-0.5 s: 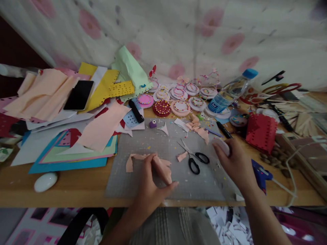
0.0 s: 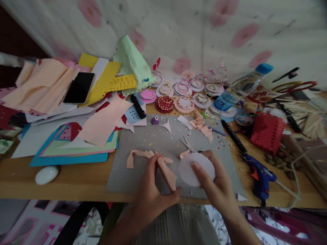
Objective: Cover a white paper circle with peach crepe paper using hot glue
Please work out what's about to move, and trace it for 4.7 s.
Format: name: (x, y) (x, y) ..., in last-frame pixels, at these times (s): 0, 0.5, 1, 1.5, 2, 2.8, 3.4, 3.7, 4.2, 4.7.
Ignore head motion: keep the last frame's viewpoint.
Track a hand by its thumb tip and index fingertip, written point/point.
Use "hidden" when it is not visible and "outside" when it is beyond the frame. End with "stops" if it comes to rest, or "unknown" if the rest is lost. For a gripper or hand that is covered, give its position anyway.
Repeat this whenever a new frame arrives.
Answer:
peach crepe paper covered disc: (167, 174) (166, 178) (168, 182) (169, 193) (167, 174) (163, 169) (168, 173) (166, 181) (166, 190) (163, 181)
white paper circle: (197, 169) (199, 164) (201, 165) (202, 161) (189, 193) (188, 212) hidden (216, 200) (200, 183) hidden
left hand: (179, 190)/(163, 157) (175, 196)/(169, 158) (171, 206)/(171, 161) (172, 209)/(173, 163) (178, 196)/(172, 157) (176, 182)/(160, 150) (177, 198)/(172, 154) (174, 216)/(174, 162) (163, 195)/(189, 183) (157, 161)/(174, 165)
right hand: (190, 160)/(191, 163) (192, 167)/(192, 168) (192, 168)/(192, 170) (195, 159)/(197, 161) (192, 189)/(181, 180) (196, 209)/(179, 190) (230, 184)/(234, 178) (208, 188)/(196, 188) (197, 183)/(182, 174) (201, 182)/(190, 173)

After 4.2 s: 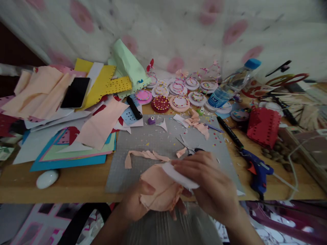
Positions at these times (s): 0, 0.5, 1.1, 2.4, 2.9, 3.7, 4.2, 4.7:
peach crepe paper covered disc: (160, 187) (158, 179) (155, 169) (137, 175) (156, 174) (159, 174) (151, 166) (152, 163)
white paper circle: (180, 176) (189, 178) (167, 215) (164, 185) (182, 166) (191, 171) (193, 156) (222, 147)
left hand: (156, 192)/(183, 180) (152, 160)/(169, 164) (150, 153)/(153, 155) (127, 151)/(135, 158) (149, 165)/(156, 161) (153, 182)/(161, 163) (153, 166)/(150, 155) (153, 164)/(148, 152)
right hand: (189, 179)/(174, 171) (193, 179)/(181, 169) (185, 229)/(165, 208) (165, 183)/(165, 186) (183, 171)/(178, 161) (188, 177)/(183, 168) (192, 157)/(191, 157) (223, 155)/(229, 148)

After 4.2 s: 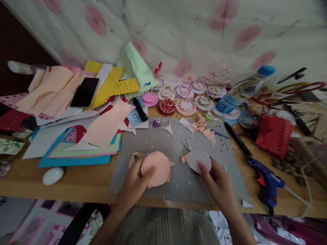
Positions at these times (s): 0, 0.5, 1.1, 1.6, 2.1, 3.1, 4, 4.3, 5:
blue hot glue gun: (269, 178) (269, 178) (267, 175) (271, 176) (276, 177) stops
peach crepe paper covered disc: (156, 169) (157, 166) (156, 167) (151, 171) (146, 171) (156, 185) stops
white paper circle: (199, 162) (230, 153) (233, 164) stops
black-handled scissors: (190, 148) (190, 148) (190, 148) (190, 148) (190, 148) (199, 172) (188, 190) (188, 191) (189, 189)
left hand: (158, 169)/(155, 158) (158, 167)/(154, 155) (162, 164)/(156, 156) (148, 181)/(149, 172) (143, 181)/(145, 170) (162, 182)/(157, 167) (156, 183)/(156, 165) (158, 187)/(155, 170) (160, 185)/(156, 168)
right hand: (199, 163)/(198, 163) (231, 162)/(237, 155) (260, 180)/(270, 179) unknown

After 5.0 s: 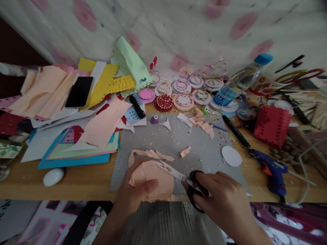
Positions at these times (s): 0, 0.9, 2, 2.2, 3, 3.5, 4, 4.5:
peach crepe paper covered disc: (153, 181) (157, 183) (155, 183) (155, 185) (155, 162) (158, 143) (160, 147) (160, 153)
black-handled scissors: (188, 182) (188, 180) (190, 179) (191, 181) (184, 157) (183, 124) (177, 130) (191, 122)
left hand: (158, 180)/(154, 164) (165, 183)/(160, 168) (161, 183)/(158, 167) (162, 184)/(157, 167) (161, 160)/(159, 149) (162, 140)/(163, 134) (165, 145)/(163, 137) (164, 151)/(165, 142)
right hand: (194, 181)/(198, 190) (198, 181)/(199, 184) (204, 180)/(200, 183) (205, 179)/(203, 187) (188, 159)/(190, 159) (171, 131)/(174, 132) (167, 142)/(172, 139) (178, 128)/(181, 129)

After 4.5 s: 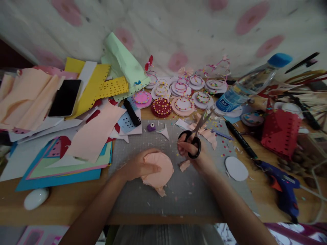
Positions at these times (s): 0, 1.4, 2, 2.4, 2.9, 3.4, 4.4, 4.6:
peach crepe paper covered disc: (157, 170) (154, 154) (153, 160) (145, 161) (146, 153) (148, 152) (145, 146) (148, 149)
black-handled scissors: (193, 137) (185, 142) (183, 139) (200, 137) (173, 145) (174, 146) (179, 143) (177, 145)
left hand: (162, 169)/(163, 155) (155, 153)/(168, 149) (142, 149)/(166, 147) (139, 142)/(154, 140) (139, 136)/(152, 134) (154, 165)/(155, 136) (142, 145)/(135, 138) (146, 153)/(138, 136)
right hand: (178, 142)/(181, 142) (168, 151)/(171, 145) (169, 144)/(171, 145) (183, 138)/(188, 130) (174, 150)/(175, 146) (168, 151)/(173, 156) (165, 150)/(166, 151) (165, 151)/(164, 150)

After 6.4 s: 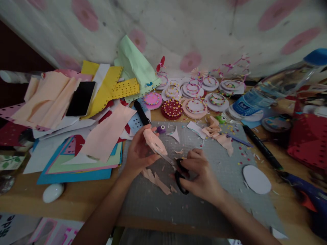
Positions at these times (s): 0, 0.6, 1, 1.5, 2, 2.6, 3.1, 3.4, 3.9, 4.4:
left hand: (159, 157)/(150, 127) (161, 159)/(150, 127) (162, 159)/(151, 127) (163, 158)/(152, 128) (163, 156)/(152, 128) (162, 152)/(156, 130) (161, 151)/(150, 129) (163, 152)/(152, 130) (165, 151)/(154, 137) (162, 150)/(146, 133)
right hand: (176, 173)/(187, 179) (177, 171)/(191, 179) (176, 171)/(190, 178) (177, 168)/(190, 178) (176, 168)/(187, 175) (176, 166)/(186, 174) (175, 170)/(186, 173) (173, 169)/(183, 173) (173, 166)/(184, 174) (176, 170)/(186, 174)

